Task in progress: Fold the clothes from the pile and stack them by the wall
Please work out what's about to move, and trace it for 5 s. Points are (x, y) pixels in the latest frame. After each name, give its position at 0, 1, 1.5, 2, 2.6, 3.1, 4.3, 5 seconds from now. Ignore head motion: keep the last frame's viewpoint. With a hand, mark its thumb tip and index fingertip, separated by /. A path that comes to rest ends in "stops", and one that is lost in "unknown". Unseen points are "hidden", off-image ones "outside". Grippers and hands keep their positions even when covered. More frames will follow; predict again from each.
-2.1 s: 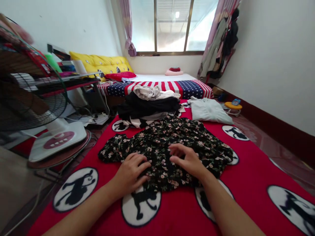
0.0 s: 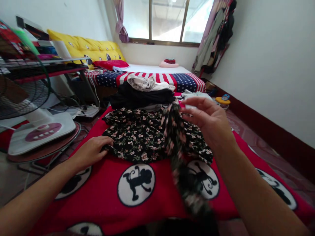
black floral blouse: (155, 136) (159, 137) (159, 149) (157, 164) (161, 163) (161, 166) (154, 161) (158, 159)
right hand: (191, 115)/(187, 111) (237, 148)/(229, 149) unknown

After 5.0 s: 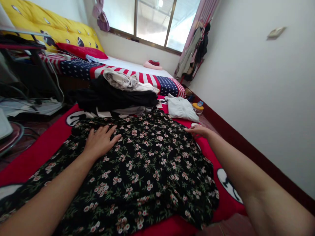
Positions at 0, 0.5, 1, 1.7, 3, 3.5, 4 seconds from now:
black floral blouse: (138, 167) (138, 168) (138, 166) (135, 169) (131, 170) (138, 170) (140, 150)
left hand: (120, 135)/(116, 126) (120, 135)/(117, 126) (125, 140)/(127, 134) (124, 136)/(120, 125) outside unknown
right hand: (184, 130)/(188, 132) (190, 135)/(195, 135) (179, 121)/(178, 123) (155, 129)/(155, 124) unknown

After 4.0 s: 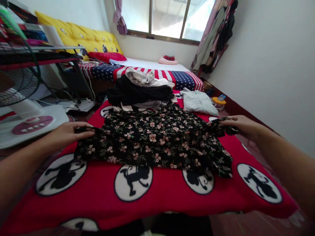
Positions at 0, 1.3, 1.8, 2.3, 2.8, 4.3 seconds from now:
black floral blouse: (157, 139) (147, 135) (152, 134) (152, 134) (170, 134) (167, 135)
right hand: (217, 123)/(217, 124) (230, 167)/(221, 159) (229, 166)/(226, 166) (230, 163)/(232, 162) (202, 169)/(202, 152) (166, 147)/(165, 149)

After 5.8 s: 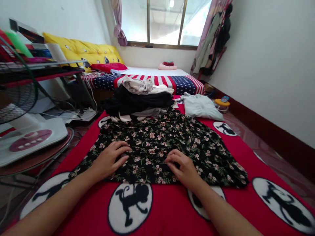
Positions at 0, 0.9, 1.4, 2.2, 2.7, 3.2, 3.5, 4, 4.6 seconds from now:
black floral blouse: (157, 149) (153, 150) (156, 149) (150, 151) (152, 148) (152, 149) (154, 149) (154, 149) (158, 148)
left hand: (129, 157)/(133, 151) (115, 149)/(119, 145) (115, 148)/(119, 144) (105, 153)/(99, 140) (113, 136)/(112, 131) (107, 150)/(109, 144) (109, 155)/(104, 152) (106, 148)/(102, 145) (110, 145)/(112, 139)
right hand: (169, 162)/(166, 164) (190, 119)/(190, 118) (210, 101)/(209, 103) (189, 152)/(180, 143) (205, 148)/(203, 146) (186, 156)/(184, 158) (161, 144)/(159, 138) (159, 144)/(159, 141) (164, 165)/(161, 166)

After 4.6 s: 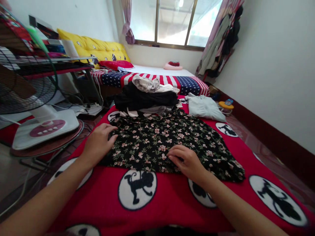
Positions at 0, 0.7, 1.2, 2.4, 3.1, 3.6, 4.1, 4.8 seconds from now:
black floral blouse: (163, 142) (164, 144) (162, 145) (158, 162) (158, 165) (157, 159) (155, 162) (155, 163)
left hand: (120, 136)/(121, 131) (136, 168)/(147, 152) (103, 161)/(125, 158) (118, 120)/(112, 119) (149, 132)/(148, 128) (152, 135)/(151, 127) (151, 135)/(150, 127) (150, 134)/(150, 129)
right hand: (169, 156)/(166, 157) (214, 177)/(209, 161) (211, 168)/(200, 168) (163, 147)/(161, 147) (164, 148)/(161, 148) (181, 108)/(180, 109) (177, 110)/(178, 109) (216, 131)/(221, 133)

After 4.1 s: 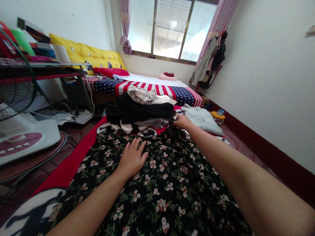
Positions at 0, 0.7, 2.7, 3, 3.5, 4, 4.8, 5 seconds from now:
black floral blouse: (150, 184) (150, 189) (148, 204) (146, 203) (151, 170) (154, 171) (147, 174) (147, 170)
left hand: (147, 153)/(145, 142) (145, 151)/(145, 145) (104, 164)/(101, 159) (108, 166)/(102, 164) (108, 145)/(102, 142) (129, 172)/(133, 155) (116, 177)/(122, 161) (136, 189)/(144, 172)
right hand: (175, 123)/(176, 121) (219, 151)/(223, 152) (211, 156)/(213, 159) (199, 155)/(204, 148) (201, 140)/(203, 137) (189, 159)/(184, 151) (225, 193)/(220, 177) (237, 204)/(234, 188)

